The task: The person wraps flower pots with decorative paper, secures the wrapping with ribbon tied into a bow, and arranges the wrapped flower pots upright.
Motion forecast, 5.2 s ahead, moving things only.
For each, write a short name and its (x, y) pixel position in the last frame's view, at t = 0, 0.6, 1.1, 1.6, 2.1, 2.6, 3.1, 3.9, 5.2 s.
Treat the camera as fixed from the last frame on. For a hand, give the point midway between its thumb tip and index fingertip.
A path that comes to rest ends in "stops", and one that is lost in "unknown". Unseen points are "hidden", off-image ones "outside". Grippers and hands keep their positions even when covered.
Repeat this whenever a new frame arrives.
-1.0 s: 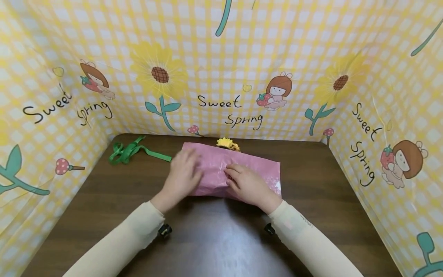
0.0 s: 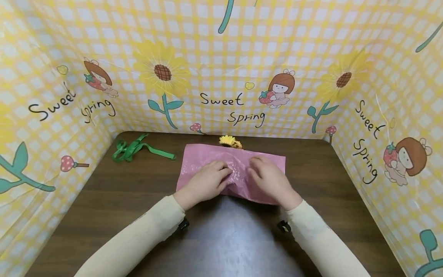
left hand: (224, 175) (224, 178) (223, 179) (222, 179) (223, 180) (223, 180) (218, 178) (210, 189) (178, 186)
right hand: (241, 164) (273, 171) (276, 170) (271, 181) (269, 158) (224, 165) (220, 167) stops

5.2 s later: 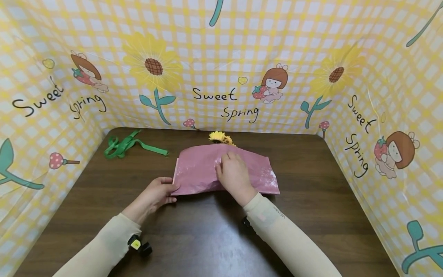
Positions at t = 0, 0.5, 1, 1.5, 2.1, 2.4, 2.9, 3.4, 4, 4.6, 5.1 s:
left hand: (171, 183) (180, 176) (179, 176) (181, 178) (181, 175) (181, 175) (185, 171) (191, 168) (190, 165) (184, 162) (187, 158)

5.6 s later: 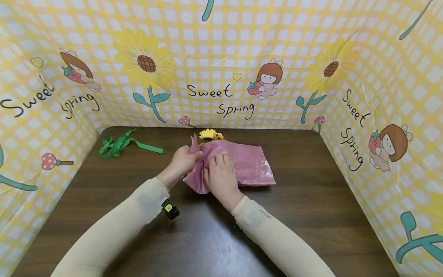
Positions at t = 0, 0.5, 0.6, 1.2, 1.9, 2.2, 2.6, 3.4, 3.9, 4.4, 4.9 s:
small sunflower pot: (210, 135) (210, 135) (210, 135) (214, 135) (215, 135) stops
left hand: (192, 154) (197, 153) (197, 154) (206, 154) (209, 161) (212, 163) (214, 170) stops
right hand: (202, 166) (203, 164) (204, 163) (211, 158) (213, 148) (217, 153) (218, 153) (220, 148) (212, 182) (217, 187) (203, 190)

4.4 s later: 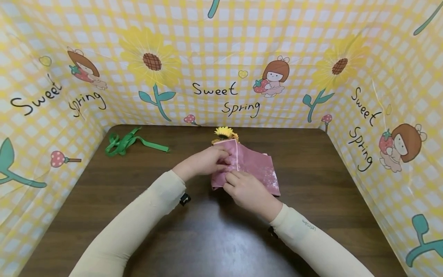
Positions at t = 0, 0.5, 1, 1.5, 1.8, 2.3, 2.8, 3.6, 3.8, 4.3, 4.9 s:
small sunflower pot: (226, 134) (223, 134) (220, 134) (214, 135) stops
right hand: (223, 186) (208, 189) (232, 167) (259, 163) (259, 164) (261, 160) (259, 162) (264, 159) (257, 163) (251, 161) (255, 163)

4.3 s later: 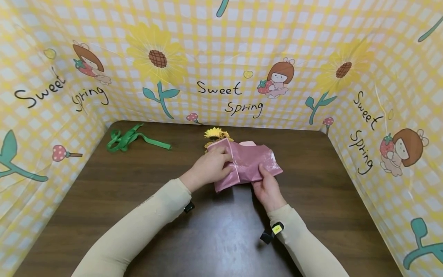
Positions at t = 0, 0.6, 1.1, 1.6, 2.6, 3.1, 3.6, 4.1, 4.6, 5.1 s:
left hand: (226, 166) (228, 164) (230, 167) (230, 167) (232, 164) (234, 165) (233, 168) (235, 167) stops
right hand: (253, 161) (257, 163) (256, 162) (250, 160) (261, 163) (264, 164) (264, 166) (265, 162) (266, 157) (265, 157)

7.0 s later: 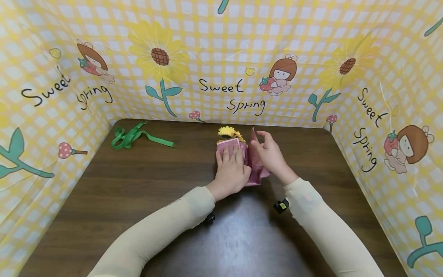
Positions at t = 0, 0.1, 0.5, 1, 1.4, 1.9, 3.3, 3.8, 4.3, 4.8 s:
pink wrapping paper: (246, 162) (246, 162) (243, 163) (239, 164) (238, 164) (238, 167) (235, 166) (232, 165) stops
left hand: (237, 156) (236, 155) (233, 154) (232, 155) (233, 159) (230, 164) (224, 162) (220, 156) (221, 160) (220, 164)
right hand: (248, 136) (246, 136) (244, 137) (238, 138) (234, 139) (233, 140) (228, 138) (227, 149) (219, 171) (223, 169)

